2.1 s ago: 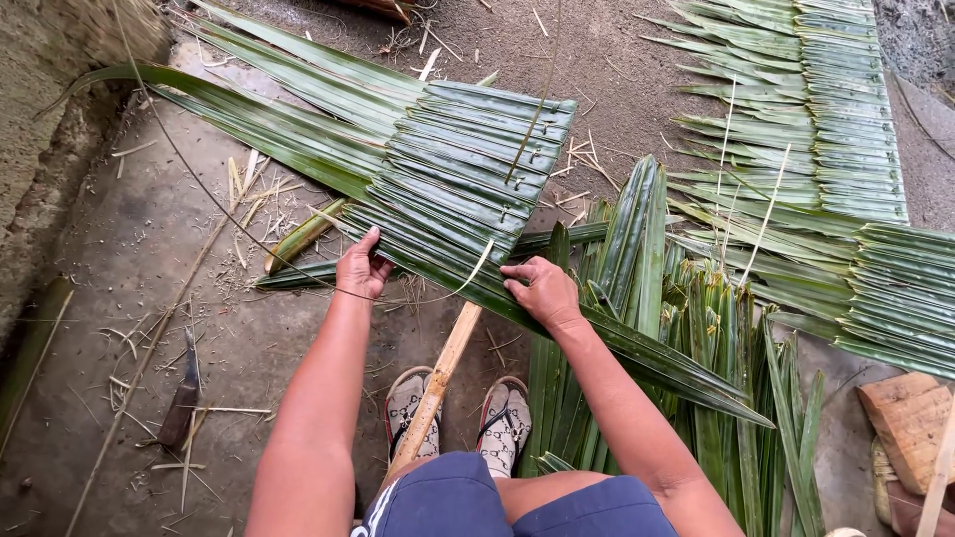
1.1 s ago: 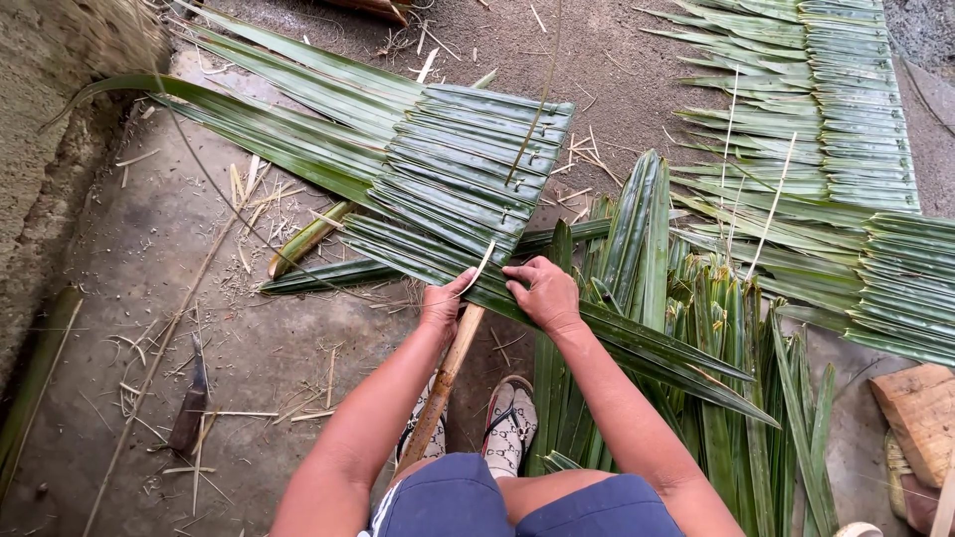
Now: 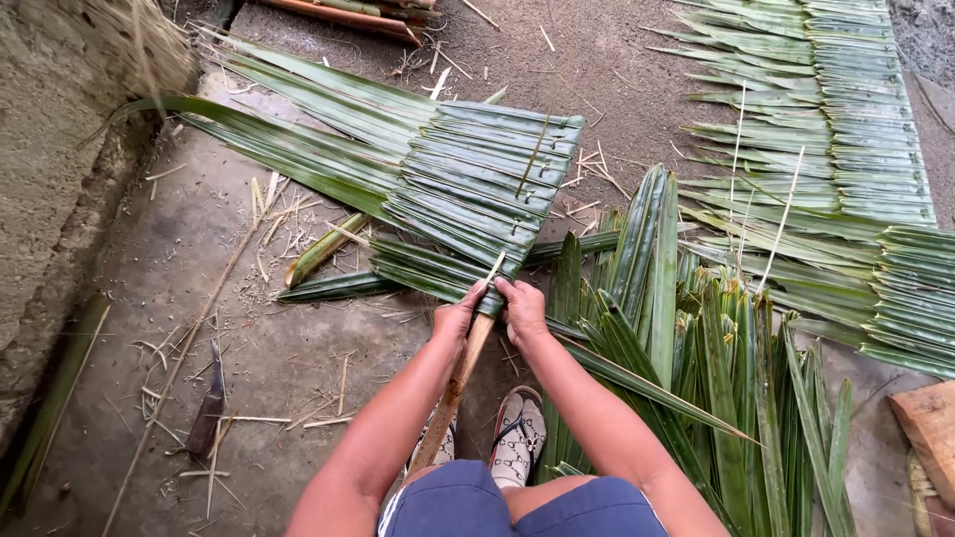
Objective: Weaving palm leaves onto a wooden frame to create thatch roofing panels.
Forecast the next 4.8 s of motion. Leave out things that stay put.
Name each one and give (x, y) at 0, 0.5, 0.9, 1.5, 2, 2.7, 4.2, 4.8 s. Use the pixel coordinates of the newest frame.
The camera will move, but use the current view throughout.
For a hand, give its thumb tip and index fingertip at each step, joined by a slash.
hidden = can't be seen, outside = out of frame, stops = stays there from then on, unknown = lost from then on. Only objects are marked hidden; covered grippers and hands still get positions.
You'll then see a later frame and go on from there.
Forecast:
long thin binding strip: (494, 268) (494, 268) (494, 268) (494, 268) (494, 268) (494, 268) (193, 226) (212, 146)
long green palm leaves: (485, 294) (430, 273) (392, 274) (392, 291) (395, 273) (412, 258) (418, 242) (418, 246)
left hand: (491, 284)/(479, 294) (419, 249)/(407, 262) (407, 261)/(397, 273) (402, 274)/(398, 286) (408, 255)/(399, 272) (451, 236)/(425, 258) (484, 241)/(473, 249) (485, 246)/(470, 256)
right hand: (500, 279)/(502, 281) (500, 281)/(502, 281) (497, 281)/(500, 283) (459, 337)/(469, 323) (461, 334)/(466, 326) (466, 334)/(471, 328) (523, 182)/(525, 176) (522, 219)/(527, 220)

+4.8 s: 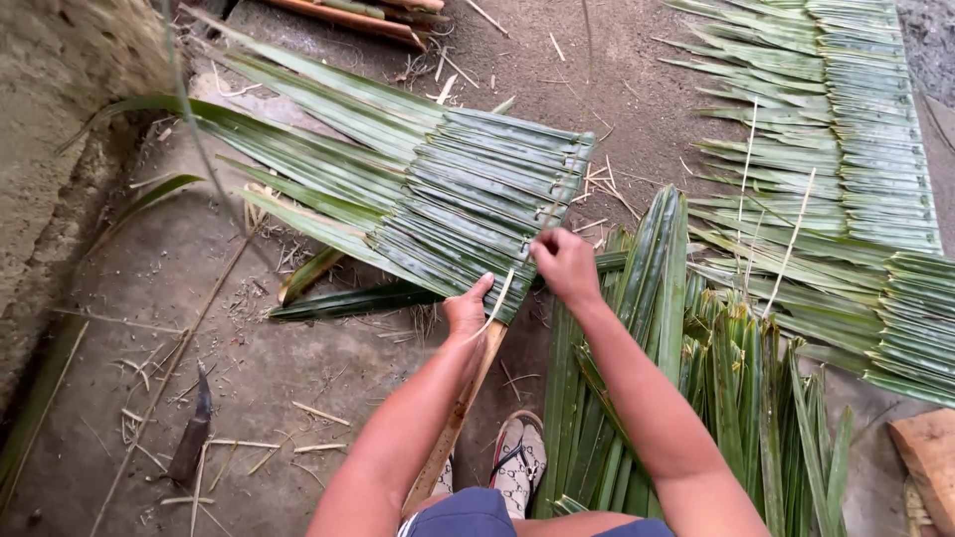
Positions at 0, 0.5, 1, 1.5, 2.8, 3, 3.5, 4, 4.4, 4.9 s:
palm thatch panel on wooden stick: (448, 197) (449, 200) (451, 200) (449, 200) (450, 201) (448, 201) (455, 184) stops
long thin binding strip: (209, 164) (164, 434) (142, 450) (170, 244) (116, 320) (95, 401) (104, 392) (93, 322) (184, 475) (188, 494)
right hand: (532, 247)/(536, 248) (520, 275)/(520, 277) (513, 280)/(511, 280) (522, 280)/(522, 282) (507, 285)/(510, 285) (507, 285)/(513, 286) (535, 286)/(533, 276) (506, 312)/(509, 299) (540, 315)/(537, 295) (515, 307)/(506, 305)

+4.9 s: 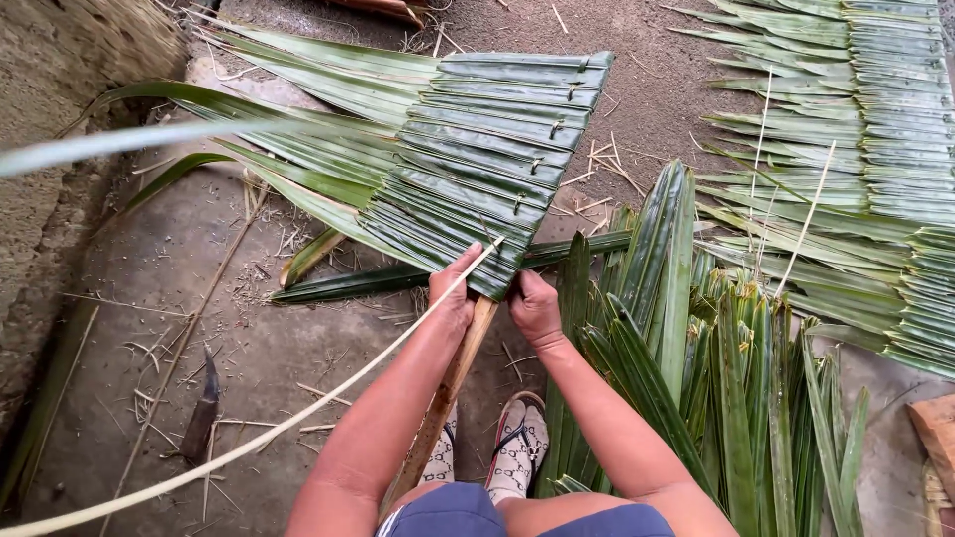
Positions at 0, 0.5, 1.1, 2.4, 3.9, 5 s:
palm thatch panel on wooden stick: (452, 160) (450, 166) (448, 175) (440, 183) (441, 187) (458, 178)
long thin binding strip: (194, 473) (236, 466) (95, 482) (485, 110) (382, 144) (339, 126)
long green palm leaves: (413, 245) (417, 251) (418, 251) (418, 253) (420, 258) (434, 250)
left hand: (483, 243)/(478, 255) (484, 246)/(478, 259) (483, 247)/(475, 260) (478, 262)/(471, 285) (487, 261)/(471, 275) (514, 258)/(506, 267)
right hand: (515, 286)/(505, 284) (498, 284)/(493, 277) (521, 282)/(519, 275) (456, 391)/(454, 385) (515, 229)/(513, 228) (514, 285)/(518, 274)

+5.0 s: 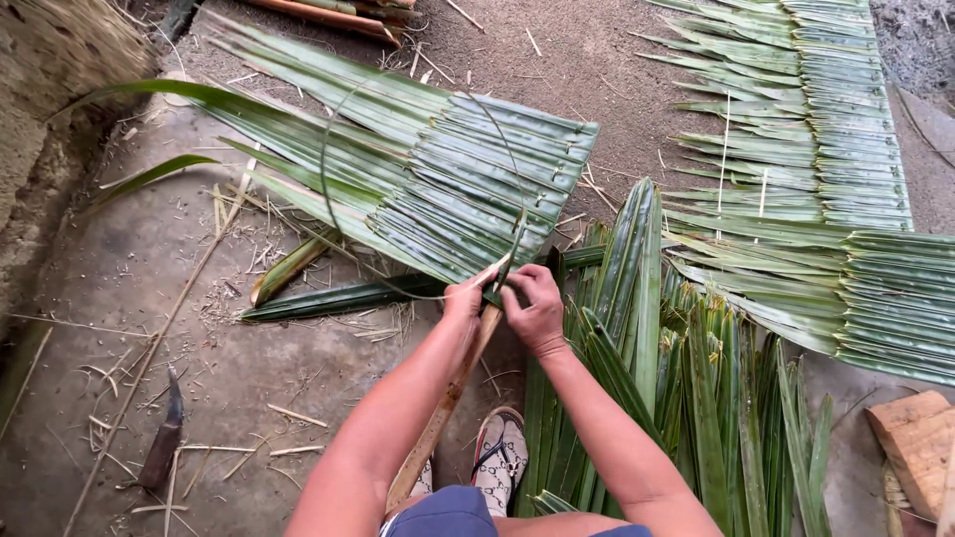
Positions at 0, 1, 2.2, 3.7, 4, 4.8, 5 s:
long thin binding strip: (328, 134) (414, 140) (482, 218) (509, 215) (465, 344) (404, 403) (410, 395)
left hand: (500, 263)/(492, 273) (489, 264)/(480, 275) (504, 254)/(492, 269) (485, 269)/(476, 279) (487, 269)/(474, 278) (483, 264)/(472, 274) (486, 266)/(478, 284)
right hand: (501, 289)/(505, 278) (480, 297)/(486, 280) (444, 347)/(447, 348) (484, 294)/(484, 294) (465, 348)/(465, 340) (434, 377)/(437, 360) (470, 313)/(466, 300)

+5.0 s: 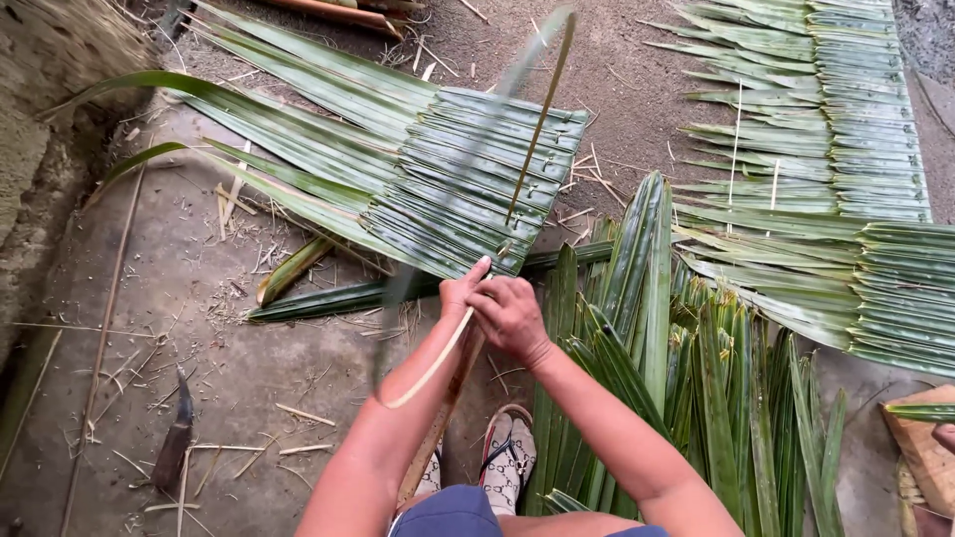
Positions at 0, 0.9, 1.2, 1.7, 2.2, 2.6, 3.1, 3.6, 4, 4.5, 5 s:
palm thatch panel on wooden stick: (439, 179) (437, 174) (438, 177) (444, 170) (462, 168) (443, 182) stops
long thin binding strip: (410, 391) (473, 332) (436, 382) (256, 335) stops
long green palm leaves: (627, 391) (627, 391) (627, 391) (627, 391) (627, 391) (627, 391) (627, 391) (627, 391) (627, 391) (692, 481) (656, 470)
left hand: (488, 263)/(479, 280) (484, 256)/(469, 265) (482, 254)/(468, 263) (483, 254)/(473, 275) (461, 399)/(465, 390) (481, 432)/(481, 445) (536, 458)/(545, 453) (525, 414)/(529, 398) (549, 467)/(561, 450) (539, 430)/(546, 419) (567, 366)/(559, 355)
right hand: (470, 309)/(466, 296) (433, 378)/(444, 387) (426, 385)/(440, 396) (497, 378)/(518, 316) (527, 434)/(512, 445) (517, 455)/(508, 463) (641, 368)/(635, 363) (624, 320)/(625, 320) (565, 403)/(548, 366) (635, 410)/(655, 392) (624, 382)/(633, 363)

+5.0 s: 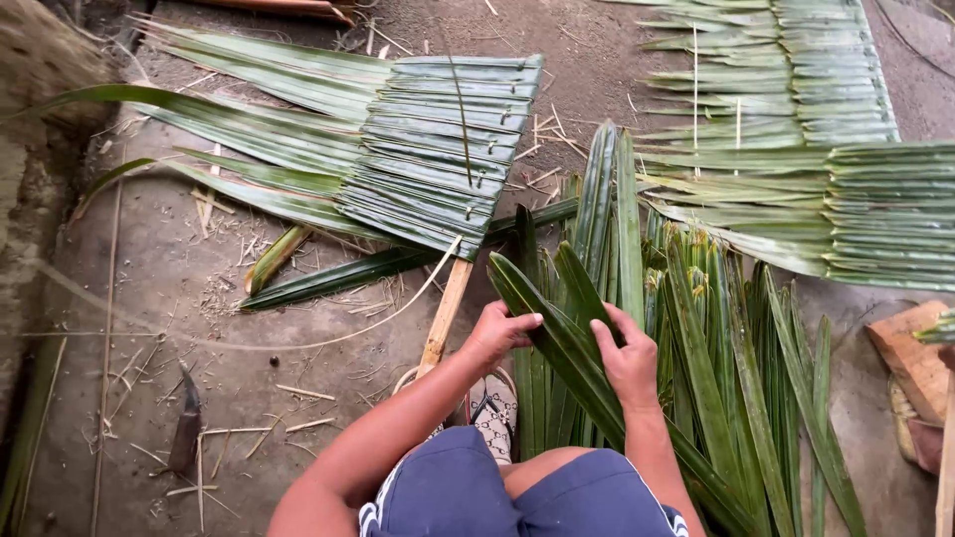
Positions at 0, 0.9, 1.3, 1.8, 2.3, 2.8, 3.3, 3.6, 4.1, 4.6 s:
palm thatch panel on wooden stick: (406, 149) (406, 149) (406, 149) (406, 149) (406, 149) (406, 149) (406, 149) (402, 173) stops
long green palm leaves: (619, 395) (562, 399) (532, 328) (483, 319) (488, 316) (486, 312) (486, 311) (491, 314) (478, 310) (426, 298)
left hand: (543, 321)/(535, 312) (499, 329)/(491, 339) (367, 275)/(363, 285) (354, 255)/(343, 269) (356, 257)/(345, 271) (360, 265)/(354, 280) (443, 291)/(441, 303) (446, 293)/(440, 305) (446, 290)/(440, 303) (440, 289)/(450, 313)
right hand: (594, 326)/(601, 307) (538, 363)/(538, 337) (497, 312)/(486, 290) (472, 299)/(465, 278) (473, 297)/(466, 281) (474, 294)/(465, 281) (475, 296)/(467, 281) (477, 295)/(473, 283) (464, 295)/(470, 293) (456, 278)/(463, 281)

